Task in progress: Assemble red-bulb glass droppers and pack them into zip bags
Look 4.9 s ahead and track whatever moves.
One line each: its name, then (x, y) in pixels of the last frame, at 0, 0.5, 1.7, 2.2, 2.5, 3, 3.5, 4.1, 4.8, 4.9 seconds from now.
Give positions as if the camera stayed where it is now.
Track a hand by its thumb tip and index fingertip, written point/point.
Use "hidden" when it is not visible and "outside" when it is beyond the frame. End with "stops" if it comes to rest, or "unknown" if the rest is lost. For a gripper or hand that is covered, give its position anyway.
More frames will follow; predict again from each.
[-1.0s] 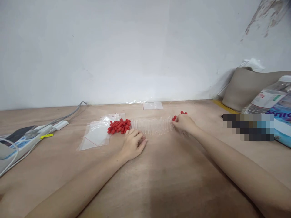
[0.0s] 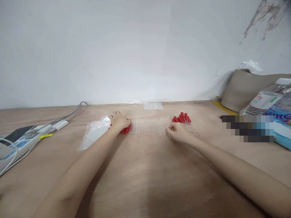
red rubber bulb: hidden (122, 115) (144, 142) (145, 145) (146, 147) (164, 117) (182, 115) hidden hidden hidden
clear glass dropper tube: (165, 128) (165, 127) (154, 142) (155, 144) (155, 147) (173, 123) (185, 123) hidden hidden hidden
clear glass dropper tube: hidden hidden hidden hidden hidden hidden hidden (170, 125) (160, 139) (159, 141)
left hand: (131, 119)/(126, 120) (128, 113)/(126, 118) (148, 143)/(148, 144) (149, 147)/(149, 147) (150, 149)/(150, 149) (146, 143)/(146, 136) (146, 144)/(147, 143) (146, 144)/(147, 144) (131, 119)/(129, 119) (132, 120)/(130, 121)
right hand: (168, 129)/(171, 134) (165, 132)/(166, 136) (159, 143)/(155, 146) (159, 146)/(156, 149) (157, 147)/(158, 152) (172, 125)/(171, 126) (180, 123)/(181, 121) (173, 124)/(173, 125) (168, 140)/(170, 143) (168, 142)/(170, 145)

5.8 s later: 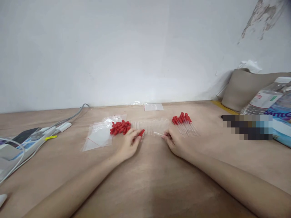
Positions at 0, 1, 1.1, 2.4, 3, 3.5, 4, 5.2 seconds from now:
red rubber bulb: (141, 133) (147, 144) (147, 146) (147, 148) (161, 119) (186, 116) (186, 115) hidden
clear glass dropper tube: (161, 135) (156, 144) (156, 144) (156, 147) (170, 125) (189, 124) hidden hidden
left hand: (140, 136)/(144, 131) (149, 145)/(152, 146) (149, 146)/(152, 147) (151, 150)/(153, 151) (147, 147)/(147, 137) (148, 147)/(148, 143) (148, 148)/(148, 144) (122, 116)/(120, 117)
right hand: (164, 136)/(164, 138) (158, 143)/(155, 145) (158, 144)/(156, 146) (153, 145)/(156, 153) (169, 127)/(168, 129) (182, 123)/(186, 129) (177, 124)/(182, 130) (170, 139)/(172, 141)

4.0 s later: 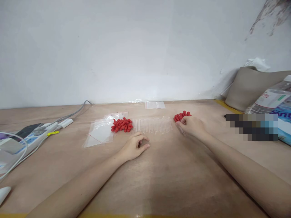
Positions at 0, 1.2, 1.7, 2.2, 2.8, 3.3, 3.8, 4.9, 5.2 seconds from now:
red rubber bulb: hidden hidden hidden (125, 113) (143, 138) (148, 138) (148, 142) (149, 147) (157, 132)
clear glass dropper tube: hidden (165, 135) (164, 139) (164, 139) (164, 138) (159, 138) (158, 142) (158, 147) (167, 136)
left hand: (149, 145)/(149, 142) (123, 113)/(121, 114) (131, 121)/(126, 118) (130, 120)/(127, 117) (149, 141)/(143, 138) (148, 139)/(150, 135) (151, 143)/(152, 144) (153, 150)/(154, 149) (148, 146)/(148, 135)
right hand: (179, 123)/(183, 128) (171, 137)/(174, 140) (170, 140)/(173, 142) (170, 140)/(173, 142) (166, 140)/(168, 139) (162, 139)/(163, 142) (160, 143)/(160, 146) (157, 146)/(160, 153) (168, 136)/(169, 141)

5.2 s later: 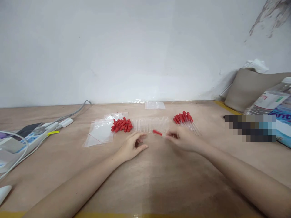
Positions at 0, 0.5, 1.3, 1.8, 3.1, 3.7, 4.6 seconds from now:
red rubber bulb: (157, 132) (173, 118) stops
clear glass dropper tube: (167, 136) (178, 126) hidden hidden (177, 127) stops
red rubber bulb: hidden hidden hidden (128, 123) (149, 138) (149, 145) (147, 146)
clear glass dropper tube: hidden hidden (167, 125) (166, 129) (161, 138) (158, 145) (157, 145)
left hand: (148, 145)/(148, 135) (146, 144)/(147, 143) (146, 143)/(147, 142) (132, 124)/(130, 126) (149, 141)/(150, 138) (150, 144)/(153, 146) (152, 148)/(152, 148)
right hand: (167, 136)/(168, 141) (174, 122)/(177, 124) (168, 122)/(168, 123) (167, 131)/(168, 133) (164, 140)/(163, 140) (161, 144)/(159, 146) (158, 144)/(162, 150)

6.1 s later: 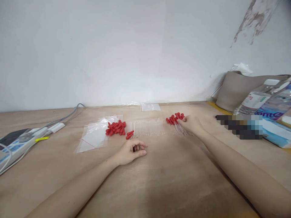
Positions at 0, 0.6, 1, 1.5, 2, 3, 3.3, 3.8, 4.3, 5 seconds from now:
red rubber bulb: (129, 136) (129, 136) (130, 133) (126, 131) (140, 141) (146, 150) (145, 151) (145, 148) (171, 119) hidden
clear glass dropper tube: hidden hidden (162, 127) (162, 124) (156, 140) (155, 148) (155, 149) (154, 149) (175, 126) hidden
left hand: (146, 153)/(147, 148) (135, 137)/(132, 137) (132, 133)/(131, 133) (127, 132)/(127, 131) (145, 143)/(141, 141) (149, 151)/(151, 152) (149, 153)/(151, 152) (148, 150)/(151, 148) (129, 137)/(128, 134) (127, 134)/(127, 133)
right hand: (179, 120)/(184, 126) (165, 124)/(167, 127) (163, 126)/(164, 130) (164, 120)/(164, 123) (160, 144)/(156, 142) (158, 149)/(156, 150) (156, 150)/(156, 154) (155, 150)/(155, 156) (172, 121)/(173, 126) (161, 126)/(162, 125)

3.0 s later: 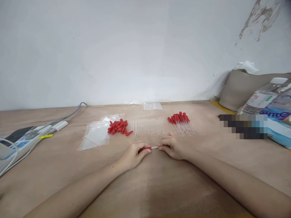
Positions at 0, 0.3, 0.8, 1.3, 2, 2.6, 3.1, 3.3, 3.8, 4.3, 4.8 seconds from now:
red rubber bulb: (147, 148) (147, 149) (146, 146) (173, 118) hidden hidden hidden hidden hidden hidden hidden
clear glass dropper tube: (157, 147) (157, 148) (156, 148) (177, 126) hidden hidden hidden hidden hidden hidden hidden
red rubber bulb: (129, 133) (129, 133) (129, 133) (129, 134) (129, 132) (140, 139) (141, 142) (141, 143) (143, 146) (144, 150) (150, 141)
clear glass dropper tube: hidden hidden hidden hidden (161, 126) (165, 124) (156, 140) (154, 143) (154, 145) (154, 148) (160, 146)
left hand: (150, 149)/(152, 151) (151, 151)/(152, 151) (149, 149)/(152, 147) (131, 136)/(130, 133) (129, 133)/(129, 132) (142, 141)/(146, 138) (147, 144)/(147, 143) (147, 144)/(147, 144) (148, 147)/(149, 148) (149, 150)/(150, 150) (146, 149)/(147, 138)
right hand: (159, 147)/(158, 149) (158, 148)/(157, 152) (157, 149)/(157, 155) (173, 120)/(174, 125) (162, 125)/(163, 124) (164, 123)/(165, 128) (162, 141)/(158, 143) (160, 144)/(157, 145) (160, 145)/(157, 146) (155, 147)/(157, 154) (161, 145)/(163, 149)

